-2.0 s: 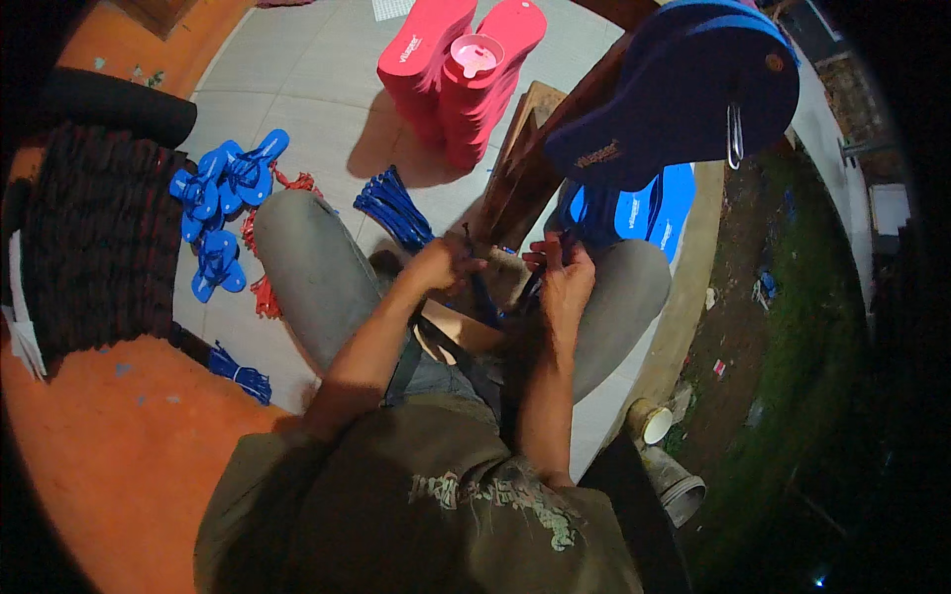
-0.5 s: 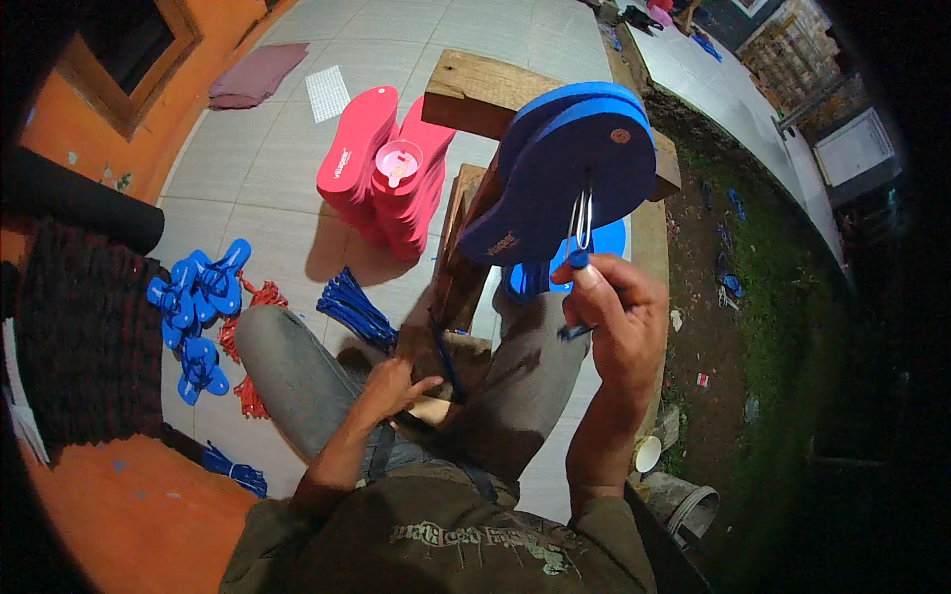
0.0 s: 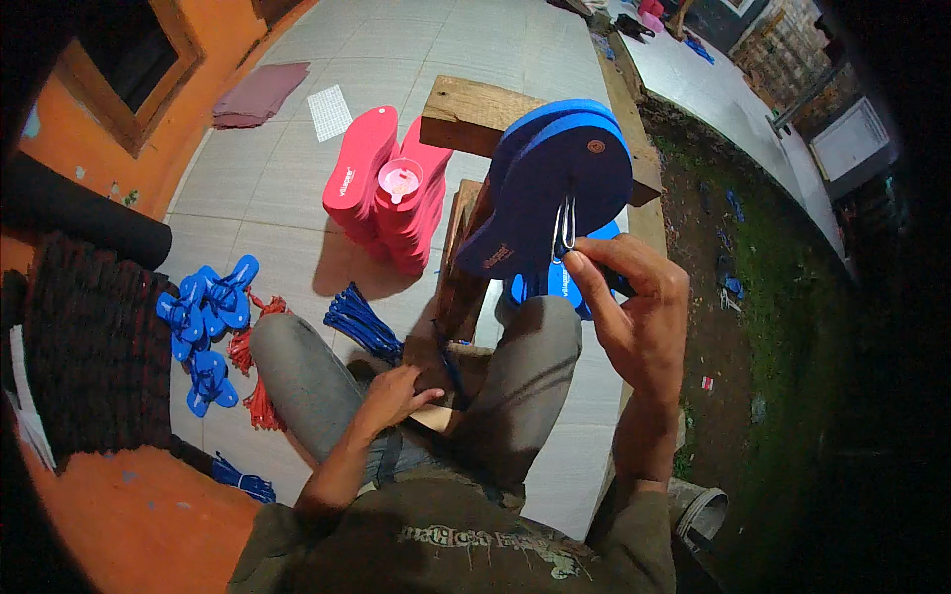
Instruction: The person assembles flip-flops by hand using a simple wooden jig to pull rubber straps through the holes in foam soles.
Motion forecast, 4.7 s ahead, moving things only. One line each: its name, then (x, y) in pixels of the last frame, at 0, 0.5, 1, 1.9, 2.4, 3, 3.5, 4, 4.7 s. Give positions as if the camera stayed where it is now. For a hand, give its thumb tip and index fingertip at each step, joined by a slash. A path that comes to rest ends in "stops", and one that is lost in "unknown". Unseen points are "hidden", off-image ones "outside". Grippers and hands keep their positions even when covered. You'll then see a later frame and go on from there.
blue foam flip-flop sole: (550, 193) (550, 193) (547, 201) (480, 356) (443, 391) (457, 388) (452, 371) (456, 377) (445, 382)
blue rubber flip-flop strap: (597, 275) (598, 263) (598, 263) (494, 413) (461, 427) (464, 442) (465, 431) (475, 420) (474, 408)
left hand: (438, 394)/(422, 368) (434, 401)/(423, 370) (519, 160)/(497, 148) (480, 357)/(464, 331) (463, 382)/(439, 359) (466, 395)/(449, 375) (463, 370)/(443, 350) (472, 366)/(453, 348) (454, 337)/(431, 338)
right hand: (577, 258)/(580, 253) (635, 193)/(664, 163) (590, 188)/(589, 164) (486, 372)/(492, 338) (463, 375)/(466, 361) (465, 395)/(471, 380) (451, 380)/(464, 358) (464, 376)/(470, 357) (458, 353)/(465, 332)

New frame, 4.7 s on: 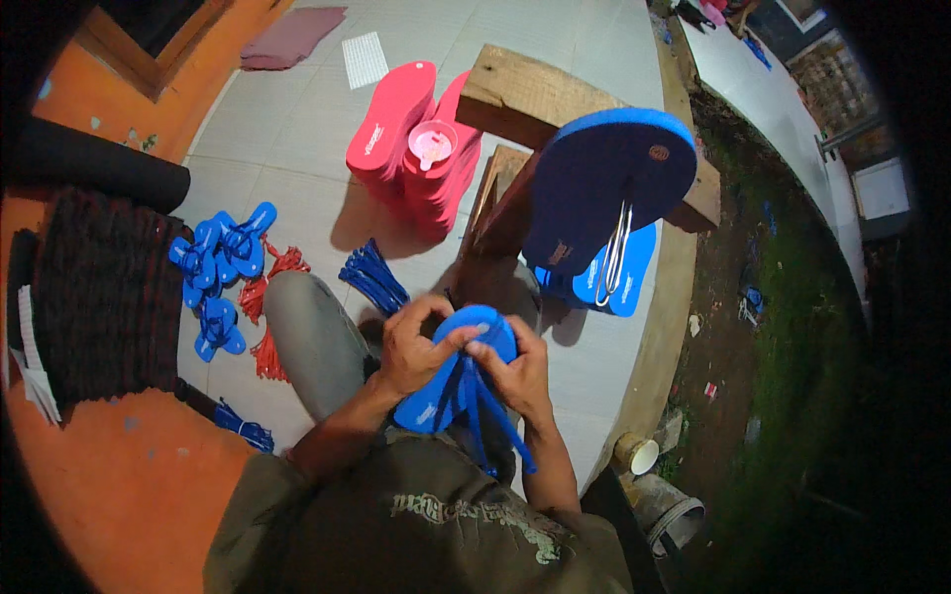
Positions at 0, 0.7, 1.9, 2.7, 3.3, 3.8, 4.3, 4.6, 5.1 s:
blue foam flip-flop sole: (453, 371) (477, 323) (588, 335) (582, 193) (582, 193) (597, 179) (626, 192) stops
blue rubber flip-flop strap: (478, 404) (474, 381) hidden (489, 322) (498, 281) (551, 312) (564, 303) (563, 293) (560, 269)
left hand: (469, 331)/(445, 326) (431, 378)/(452, 387) (561, 295)/(556, 228) (488, 315)/(483, 305) (349, 281)/(377, 253) (578, 143)/(574, 99) (690, 196)/(634, 145) (679, 203)/(624, 154) (690, 201)/(646, 146)
right hand: (470, 345)/(481, 322) (534, 339)/(551, 330) (608, 304)/(631, 296) (464, 355)/(473, 346) (620, 374)/(624, 363) (611, 263)/(597, 261) (620, 322)/(574, 299) (611, 307)/(564, 294) (515, 293)/(514, 267)

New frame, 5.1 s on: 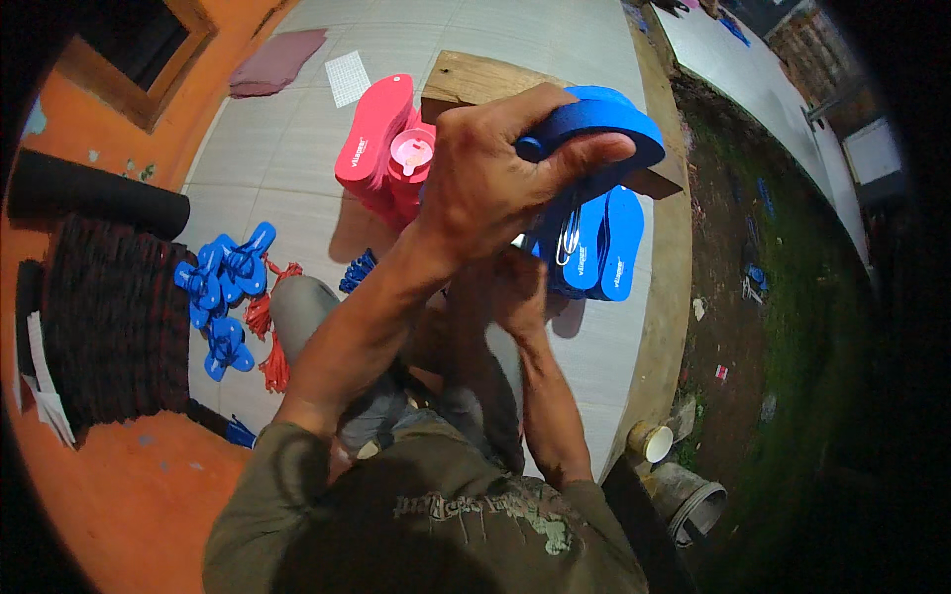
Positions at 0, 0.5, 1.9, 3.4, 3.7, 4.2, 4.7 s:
blue foam flip-flop sole: (587, 160) (574, 164) (552, 194) (558, 345) (566, 331) (596, 188) (591, 196)
blue rubber flip-flop strap: (529, 245) (547, 257) (509, 281) (452, 339) (439, 334) (492, 166) (492, 246)
left hand: (629, 157)/(589, 118) (607, 151)/(570, 118) (565, 124)/(562, 144) (508, 337)/(534, 298) (519, 336)/(535, 297) (547, 167)/(521, 155) (488, 229)/(486, 221)
right hand: (494, 276)/(493, 253) (579, 285)/(538, 269) (593, 233)/(579, 240) (543, 356)/(569, 315) (568, 337)/(595, 322) (594, 177)/(632, 154) (593, 192)/(631, 161)

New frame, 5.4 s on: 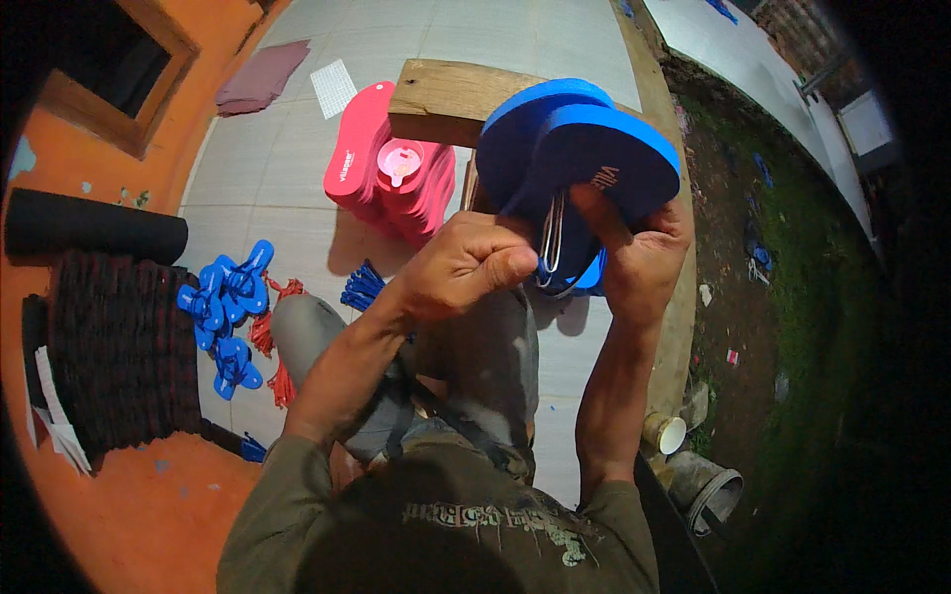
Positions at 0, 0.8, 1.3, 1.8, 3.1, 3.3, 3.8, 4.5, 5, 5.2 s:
blue foam flip-flop sole: (587, 190) (580, 336) (528, 368) (361, 290) (410, 359) stops
blue foam flip-flop sole: (517, 134) (517, 134) (517, 134) (517, 134) (517, 134) (517, 134) (540, 171) (535, 308) (494, 315) (500, 287)
blue rubber flip-flop strap: (535, 276) (517, 367) (506, 410) (345, 320) hidden hidden hidden hidden hidden hidden
blue rubber flip-flop strap: hidden hidden hidden hidden (475, 278) (394, 250) (394, 255) (467, 322) (500, 353) (501, 357)
left hand: (535, 261)/(494, 281) (523, 205)/(524, 186) (502, 376)/(489, 340) (311, 328)/(302, 308) (462, 291)/(468, 279) (516, 263)/(524, 245) (516, 278)/(528, 261) (499, 330)/(492, 279) (504, 376)/(495, 361) (453, 352)/(488, 340)
right hand: (576, 198)/(603, 151) (561, 237)/(578, 207) (511, 375)/(522, 346) (456, 297)/(459, 279) (495, 323)/(494, 299) (593, 95)/(609, 73) (552, 105)/(561, 102) (557, 280)/(573, 249) (514, 352)/(535, 323) (559, 325)/(568, 302)

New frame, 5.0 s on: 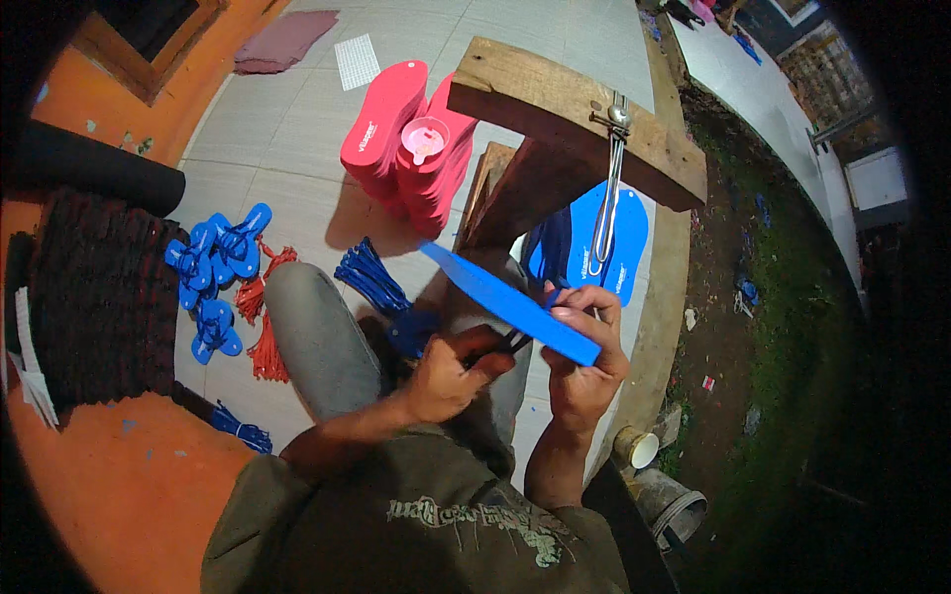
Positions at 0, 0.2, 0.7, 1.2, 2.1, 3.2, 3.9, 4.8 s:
blue foam flip-flop sole: (513, 304) (520, 277) (508, 328) (540, 312) (577, 156) (577, 156) (577, 158) (563, 225)
blue rubber flip-flop strap: (510, 345) (508, 348) hidden hidden (493, 234) (539, 300) (551, 273) (521, 326)
left hand: (514, 367)/(500, 353) (463, 337)/(494, 330) (501, 314)/(503, 290) (535, 320)/(560, 294) (489, 222)/(464, 213) (510, 102)/(481, 113) (674, 113)/(630, 87) (595, 191)/(577, 166)
right hand: (530, 343)/(558, 316) (576, 322)/(587, 301) (527, 331)/(534, 297) (609, 350)/(594, 293) (503, 256)/(507, 254) (619, 263)/(618, 243) (601, 289)/(562, 273) (633, 231)/(607, 211)

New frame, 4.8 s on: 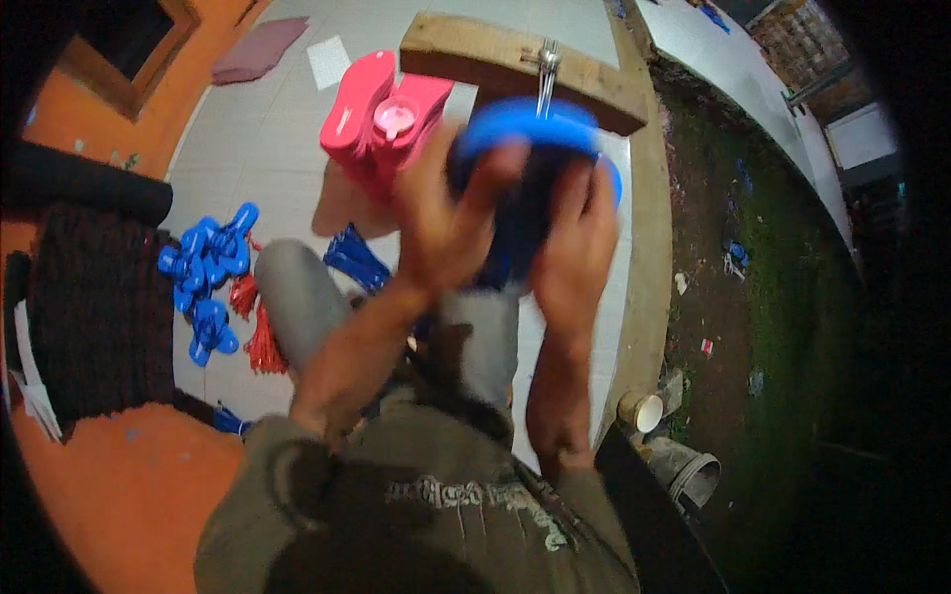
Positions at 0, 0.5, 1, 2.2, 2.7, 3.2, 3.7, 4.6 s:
blue foam flip-flop sole: (523, 186) (537, 284) (553, 286) (547, 306) (567, 282) (577, 140) (565, 152) (558, 184)
blue rubber flip-flop strap: (486, 267) (475, 295) (451, 246) (444, 279) (467, 231) (501, 115) (442, 200) (494, 194)
left hand: (529, 129)/(519, 121) (484, 272)/(487, 239) (512, 244)/(520, 215) (497, 275)/(510, 245) (523, 230)/(526, 198) (525, 115)/(518, 101) (424, 158)/(437, 154) (485, 114)/(489, 127)
right hand: (571, 160)/(551, 155) (508, 277)/(533, 252) (557, 246)/(577, 237) (546, 286)/(569, 276) (572, 243)/(598, 236) (559, 122)/(599, 105) (565, 125)/(594, 95) (564, 166)/(584, 136)

